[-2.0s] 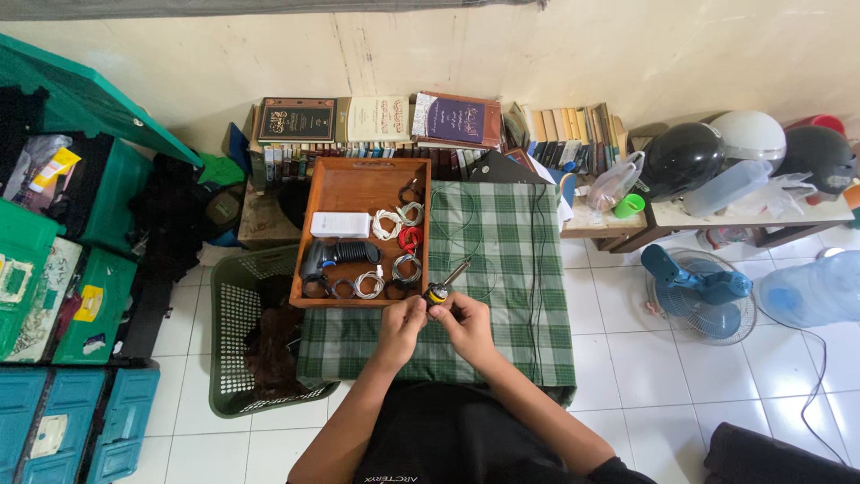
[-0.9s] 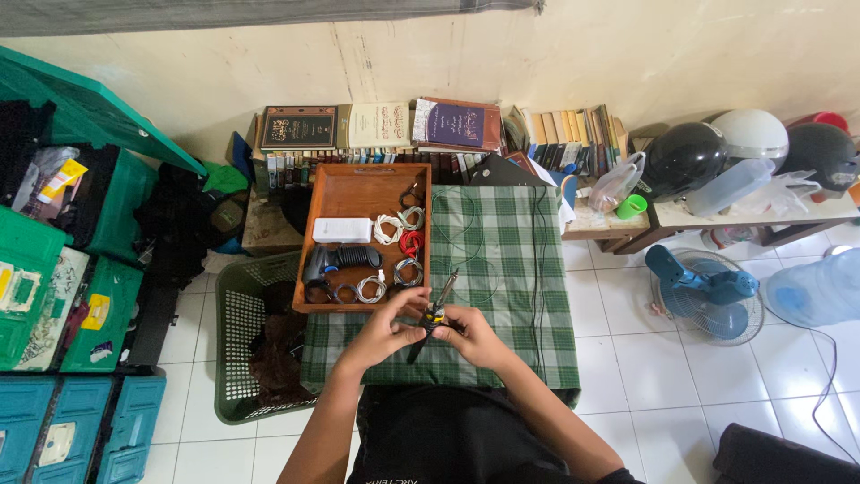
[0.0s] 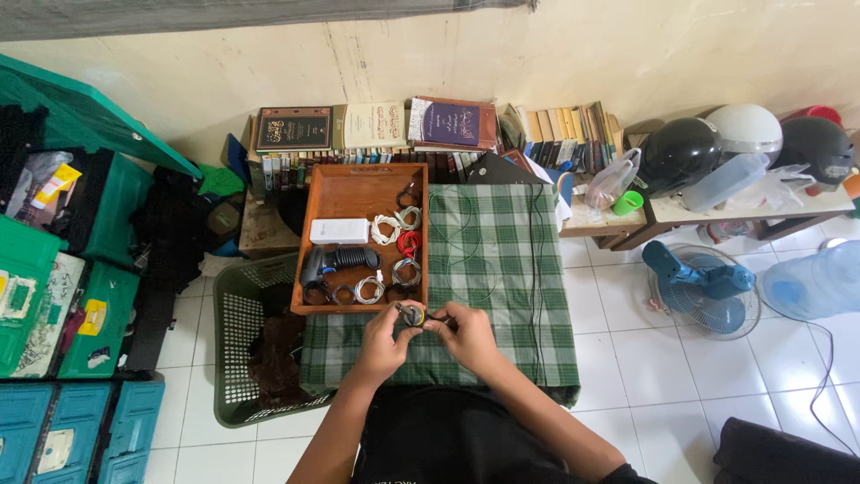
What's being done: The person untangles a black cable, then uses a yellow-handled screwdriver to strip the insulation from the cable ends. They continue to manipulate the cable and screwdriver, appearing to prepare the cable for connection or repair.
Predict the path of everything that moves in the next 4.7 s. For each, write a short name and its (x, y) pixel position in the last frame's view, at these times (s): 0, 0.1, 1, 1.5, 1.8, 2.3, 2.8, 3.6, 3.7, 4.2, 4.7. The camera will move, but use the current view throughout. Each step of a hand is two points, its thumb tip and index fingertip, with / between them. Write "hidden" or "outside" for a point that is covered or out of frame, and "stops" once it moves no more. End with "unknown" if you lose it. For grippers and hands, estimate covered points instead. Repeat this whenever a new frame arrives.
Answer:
black and yellow soldering iron with its cord wound around it: (413, 316) (414, 317) (436, 323) (441, 324) (444, 321) (446, 311) (443, 306) (441, 293) (439, 289) (433, 269) (436, 265)
left hand: (421, 326)/(420, 306) (418, 324)/(417, 303) (434, 329)/(431, 316) (445, 320)/(434, 316) (448, 315)/(433, 315) (428, 315)/(429, 300) (443, 329)/(441, 289) (449, 308)/(444, 279) (448, 302)/(444, 272) (433, 282)/(433, 252) (426, 278)/(431, 257)
right hand: (426, 324)/(437, 318) (426, 323)/(434, 316) (452, 309)/(452, 327) (456, 307)/(444, 309) (460, 307)/(446, 308) (459, 304)/(451, 303) (450, 307)/(453, 304) (456, 295)/(464, 292) (458, 290)/(462, 286) (452, 270)/(453, 264) (449, 271)/(452, 268)

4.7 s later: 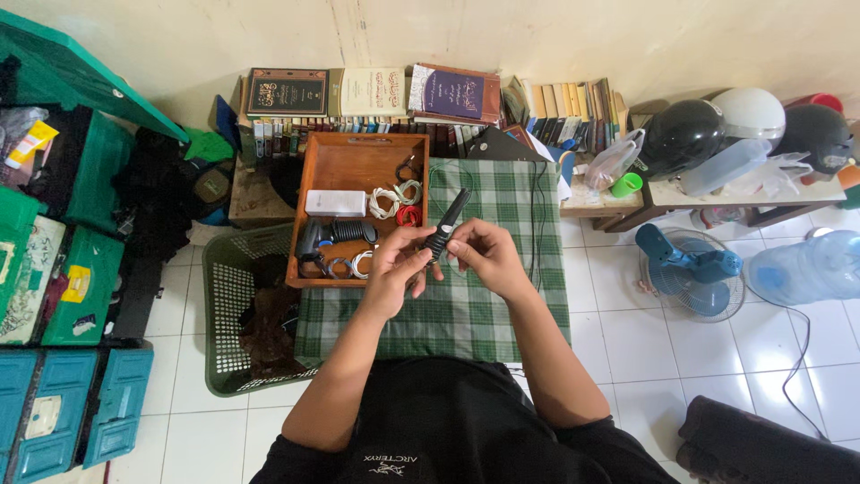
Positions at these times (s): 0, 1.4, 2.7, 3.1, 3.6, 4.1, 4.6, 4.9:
black and yellow soldering iron with its cord wound around it: (438, 239) (421, 244) (445, 254) (452, 260) (449, 244) (448, 251) stops
left hand: (427, 252)/(433, 231) (426, 251)/(423, 232) (437, 255)/(436, 241) (442, 256)/(444, 246) (442, 254)/(441, 245) (443, 262)/(440, 241) (440, 263)/(446, 237) (447, 265)/(447, 238)
right hand: (451, 245)/(454, 242) (460, 266)/(456, 253) (476, 236)/(471, 221) (477, 236)/(467, 217) (474, 243)/(482, 214) (470, 259)/(467, 239) stops

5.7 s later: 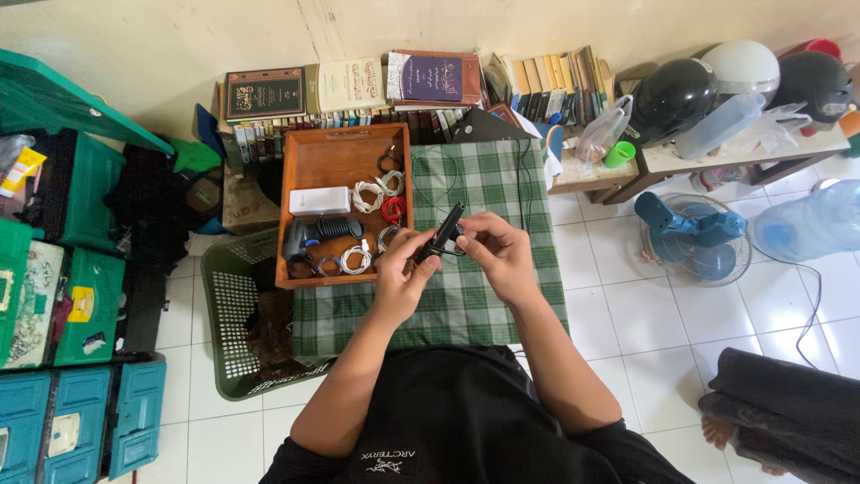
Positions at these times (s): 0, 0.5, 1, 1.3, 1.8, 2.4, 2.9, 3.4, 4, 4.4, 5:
black and yellow soldering iron with its cord wound around it: (433, 245) (437, 251) (439, 268) (436, 271) (421, 261) (502, 243) (443, 265) (442, 236) (356, 185) (347, 194) (334, 185)
left hand: (439, 257)/(437, 231) (439, 262)/(442, 235) (434, 277)/(442, 257) (434, 279)/(442, 258) (422, 272)/(419, 251) (417, 288)/(415, 277) (371, 308)/(369, 306) (334, 291)/(300, 297) (352, 297)/(314, 292) (359, 296)/(322, 290) (354, 301)/(317, 294)
right hand: (461, 242)/(458, 226) (462, 242)/(463, 228) (464, 254)/(461, 239) (461, 250)/(457, 240) (434, 284)/(429, 266) (481, 263)/(498, 241) (445, 279)/(444, 271) (442, 245)/(445, 244) (362, 197)/(365, 182) (362, 199)/(359, 193) (378, 205)/(376, 197)

